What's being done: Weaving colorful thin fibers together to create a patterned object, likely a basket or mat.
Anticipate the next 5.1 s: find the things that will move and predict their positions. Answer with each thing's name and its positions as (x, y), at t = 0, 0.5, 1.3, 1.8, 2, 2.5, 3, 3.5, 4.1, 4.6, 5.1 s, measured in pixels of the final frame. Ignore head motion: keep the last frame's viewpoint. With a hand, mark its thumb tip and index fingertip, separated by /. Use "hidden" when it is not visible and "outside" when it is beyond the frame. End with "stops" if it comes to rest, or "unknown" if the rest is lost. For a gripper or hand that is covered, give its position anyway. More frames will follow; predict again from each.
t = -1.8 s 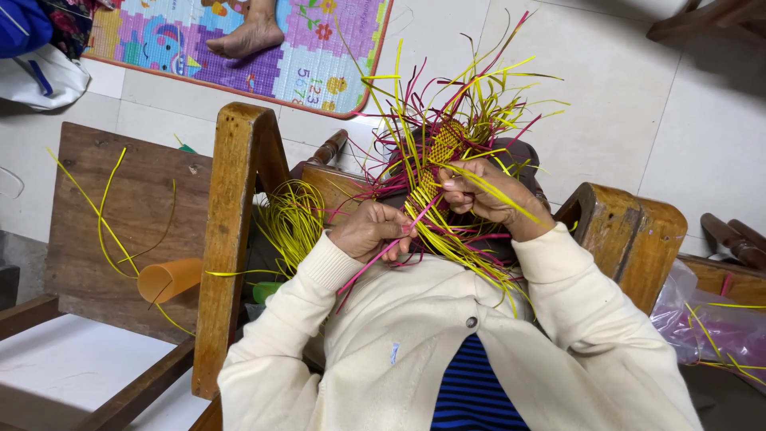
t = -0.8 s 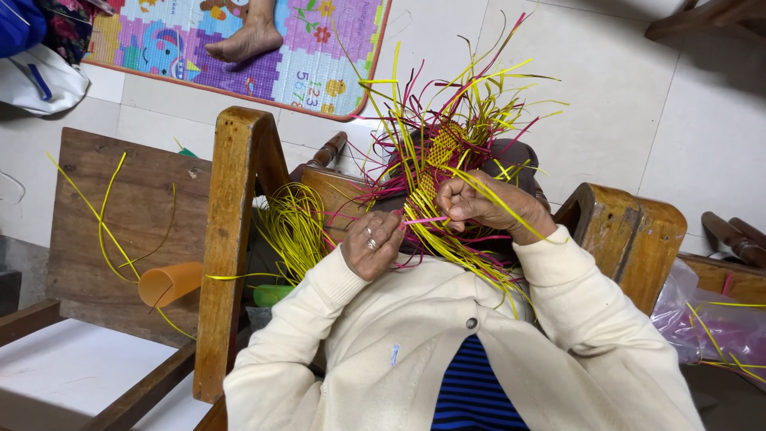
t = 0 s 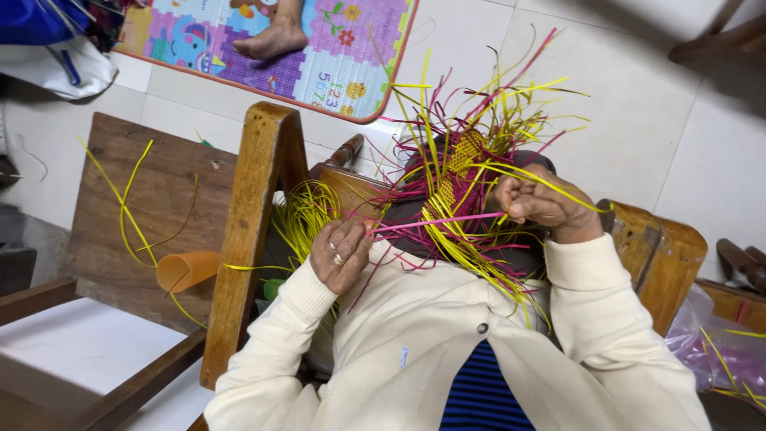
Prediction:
left hand: (372, 239)/(372, 237) (373, 226)/(376, 222) (374, 224)/(378, 217) (351, 223)/(356, 215) (383, 216)/(388, 207) (433, 210)/(439, 217) (417, 202)/(421, 202) (420, 196)/(425, 197) stops
right hand: (508, 211)/(507, 210) (496, 189)/(494, 188) (492, 185)/(490, 182) (475, 204)/(471, 195) (453, 215)/(447, 210) (449, 206)/(445, 199) (469, 212)/(463, 211) (441, 184)/(435, 177) (432, 191)/(433, 190) (435, 205)/(420, 190) (433, 197)/(424, 192)

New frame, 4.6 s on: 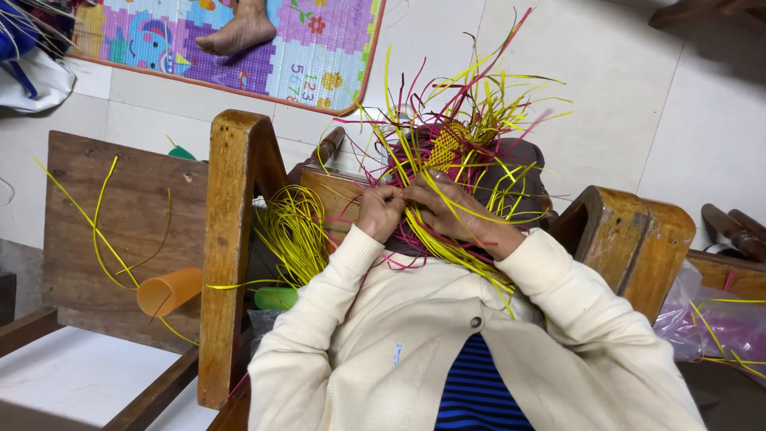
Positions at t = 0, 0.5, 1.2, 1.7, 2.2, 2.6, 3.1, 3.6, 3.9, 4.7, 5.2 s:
left hand: (402, 199)/(410, 198) (407, 199)/(414, 197) (408, 198)/(413, 191) (415, 202)/(415, 202) (415, 194)/(417, 191) (408, 190)/(419, 191) (411, 188)/(418, 191) (412, 185)/(413, 191) (416, 185)/(414, 191) (413, 192)/(421, 189) (418, 201)/(422, 197)
right hand: (420, 209)/(404, 195) (417, 202)/(408, 198) (417, 189)/(407, 179) (429, 192)/(425, 197) (426, 183)/(419, 174) (442, 203)/(421, 206) (435, 184)/(437, 183) (443, 179)/(448, 177) (453, 179)/(444, 173) (435, 210)/(447, 211) (429, 189)/(426, 192)

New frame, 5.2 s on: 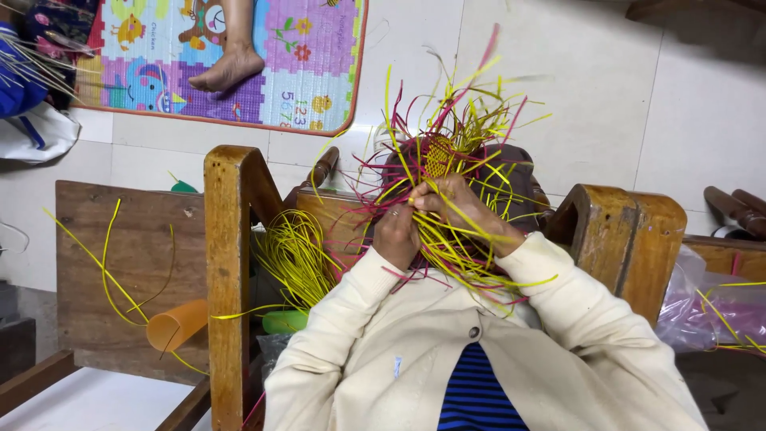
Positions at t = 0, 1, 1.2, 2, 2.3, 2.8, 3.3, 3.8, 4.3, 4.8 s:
left hand: (407, 213)/(411, 209) (406, 207)/(414, 206) (408, 205)/(419, 204) (414, 205)/(419, 209) (407, 201)/(414, 208) (409, 203)/(416, 207) (409, 210)/(415, 211) (419, 204)/(411, 199) (419, 205)/(413, 193) (410, 195)/(409, 200)
right hand: (415, 202)/(413, 205) (422, 225)/(430, 231) (435, 211)/(446, 225) (414, 203)/(410, 204) (429, 243)/(422, 250) (444, 195)/(448, 197) (422, 239)/(426, 240) (424, 197)/(414, 194) (424, 195)/(412, 187) (392, 226)/(392, 227)

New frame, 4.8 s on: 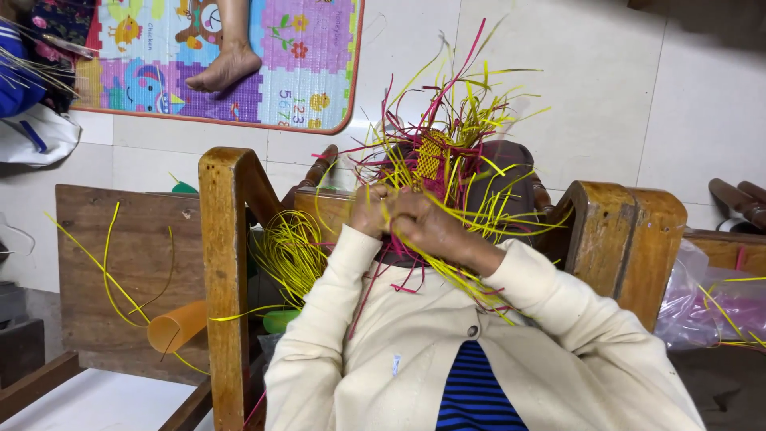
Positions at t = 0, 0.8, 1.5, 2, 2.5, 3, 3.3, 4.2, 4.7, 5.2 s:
left hand: (407, 195)/(406, 199) (392, 204)/(397, 202) (402, 204)/(408, 204) (404, 199)/(410, 203) (404, 199)/(411, 198) (406, 195)/(407, 196) (407, 198)/(410, 201) (409, 191)/(415, 193) (421, 189)/(425, 186) (423, 190)/(428, 189)
right hand: (388, 227)/(387, 229) (404, 195)/(395, 185) (422, 212)/(433, 226) (416, 147)/(404, 167) (408, 205)/(407, 206) (408, 183)/(412, 179) (418, 200)/(415, 201) (413, 209)/(419, 213) (439, 186)/(444, 175) (440, 183)/(434, 181)

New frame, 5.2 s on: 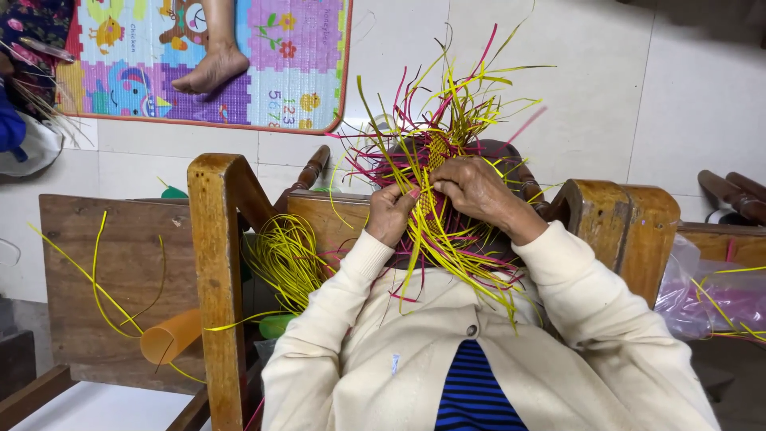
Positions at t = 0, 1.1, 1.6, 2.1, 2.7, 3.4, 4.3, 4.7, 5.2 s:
left hand: (419, 191)/(424, 190) (415, 192)/(421, 190) (418, 194)/(423, 187) (419, 191)/(423, 190) (422, 191)/(416, 185) (413, 201)/(417, 191) (407, 197)/(402, 200) (385, 196)/(390, 197) (389, 203)/(391, 193)
right hand: (436, 184)/(430, 182) (408, 164)/(407, 166) (440, 189)/(427, 186) (420, 188)/(422, 183) (432, 222)/(429, 227) (422, 193)/(419, 178) (388, 243)/(380, 240) (407, 188)/(406, 195) (420, 229)/(398, 197)

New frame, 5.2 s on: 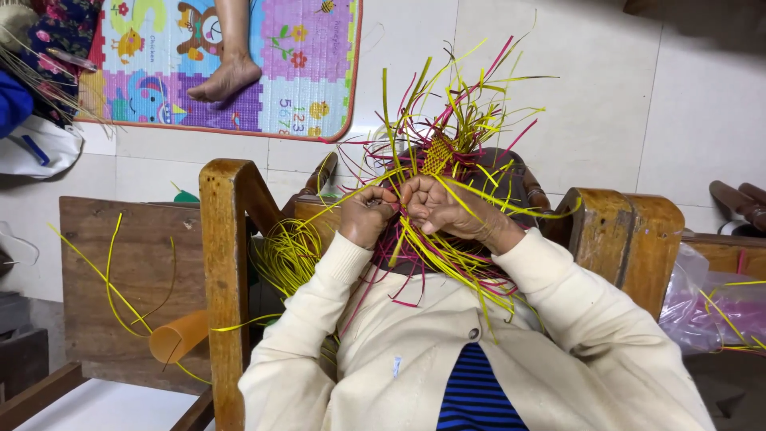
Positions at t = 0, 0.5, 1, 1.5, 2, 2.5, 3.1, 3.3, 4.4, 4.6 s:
right hand: (422, 233)/(402, 201) (432, 214)/(410, 198) (414, 205)/(409, 192) (410, 192)/(410, 194) (408, 223)/(409, 225) (408, 222)/(407, 226) (410, 217)/(402, 216) (410, 204)/(398, 200) (424, 226)/(420, 229) (421, 212)/(435, 226)

